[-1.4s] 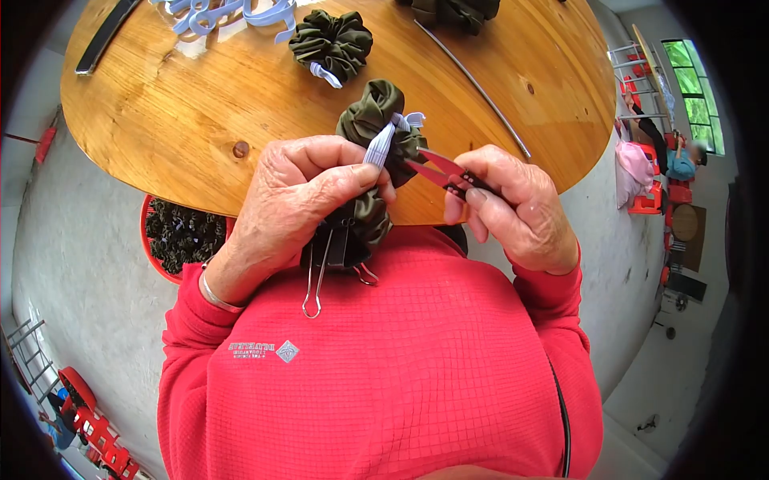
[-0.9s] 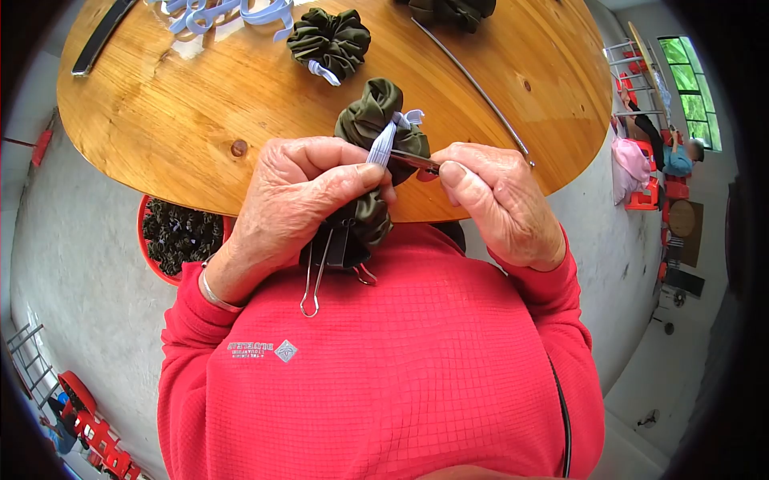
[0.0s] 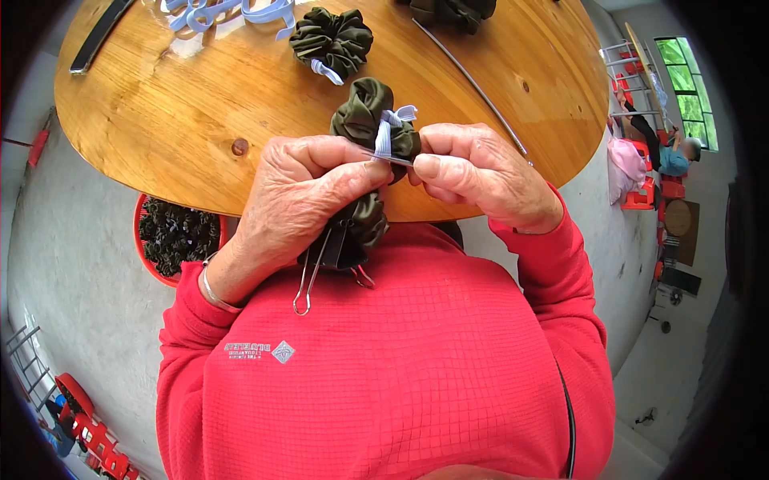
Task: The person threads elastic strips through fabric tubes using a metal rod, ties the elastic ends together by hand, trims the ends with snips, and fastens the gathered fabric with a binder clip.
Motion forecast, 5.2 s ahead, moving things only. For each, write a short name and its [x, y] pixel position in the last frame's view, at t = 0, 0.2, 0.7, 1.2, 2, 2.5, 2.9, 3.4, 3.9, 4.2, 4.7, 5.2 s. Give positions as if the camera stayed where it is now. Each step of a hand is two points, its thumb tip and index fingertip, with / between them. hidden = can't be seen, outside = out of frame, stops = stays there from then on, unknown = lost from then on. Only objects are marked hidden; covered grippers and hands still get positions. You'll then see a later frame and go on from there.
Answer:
thread snips: [406, 163] [408, 159] [405, 159] [404, 162] [400, 166] [402, 164] [400, 168] [393, 166] [392, 166] [391, 167] [392, 170] [475, 156]
olive scrunchie with knotted blue elastic: [374, 122] [372, 122] [371, 122] [371, 124] [367, 126] [371, 126] [370, 126] [366, 124] [366, 124] [365, 123] [363, 119] [419, 97]
gathered olive fabric tube on blue elastic: [363, 223] [361, 222] [356, 222] [351, 224] [349, 230] [348, 224] [350, 225] [351, 224] [350, 224] [346, 224] [337, 228] [337, 235]
black binder clip: [329, 247] [326, 247] [326, 250] [328, 254] [330, 258] [332, 256] [335, 256] [338, 255] [336, 257] [330, 256] [317, 259] [321, 271]
left hand: [380, 169]/[387, 173] [380, 169]/[384, 174] [376, 163]/[379, 178] [370, 165]/[374, 179] [375, 170]/[377, 184] [367, 161]/[371, 168] [364, 158]/[364, 171] [364, 156]/[361, 171] [358, 155]/[359, 167] [356, 155]/[358, 166] [346, 161]/[351, 169] [330, 157]/[342, 167]
right hand: [420, 162]/[427, 187] [417, 154]/[427, 186] [416, 153]/[421, 184] [410, 157]/[413, 181] [404, 163]/[410, 186] [410, 159]/[409, 188] [407, 163]/[403, 190] [399, 162]/[380, 179] [399, 161]/[390, 182] [399, 157]/[406, 189] [403, 169]/[403, 194] [470, 164]/[479, 168]

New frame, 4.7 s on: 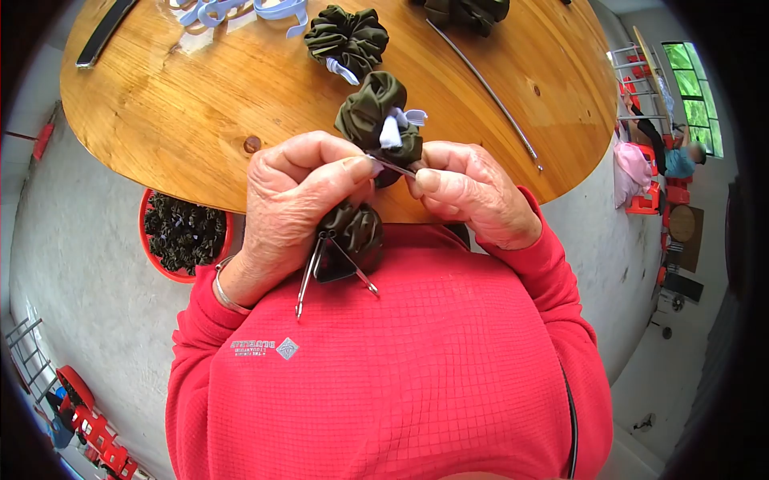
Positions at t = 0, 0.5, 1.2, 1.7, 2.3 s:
thread snips: [407, 173] [488, 159] [498, 132] stops
olive scrunchie with knotted blue elastic: [379, 120] [436, 100] stops
gathered olive fabric tube on blue elastic: [353, 230] [354, 237] [392, 195] [403, 157] [430, 231]
black binder clip: [333, 260] [337, 273] [366, 238] [384, 221] [382, 279]
left hand: [364, 163]/[368, 171] [349, 160]/[361, 169] [361, 109]/[387, 121] [340, 92]/[379, 87] [443, 185]/[449, 187]
right hand: [420, 173]/[418, 197] [482, 168]/[491, 171] [474, 215]/[483, 189] [392, 278]/[453, 203] [466, 190]/[456, 182]

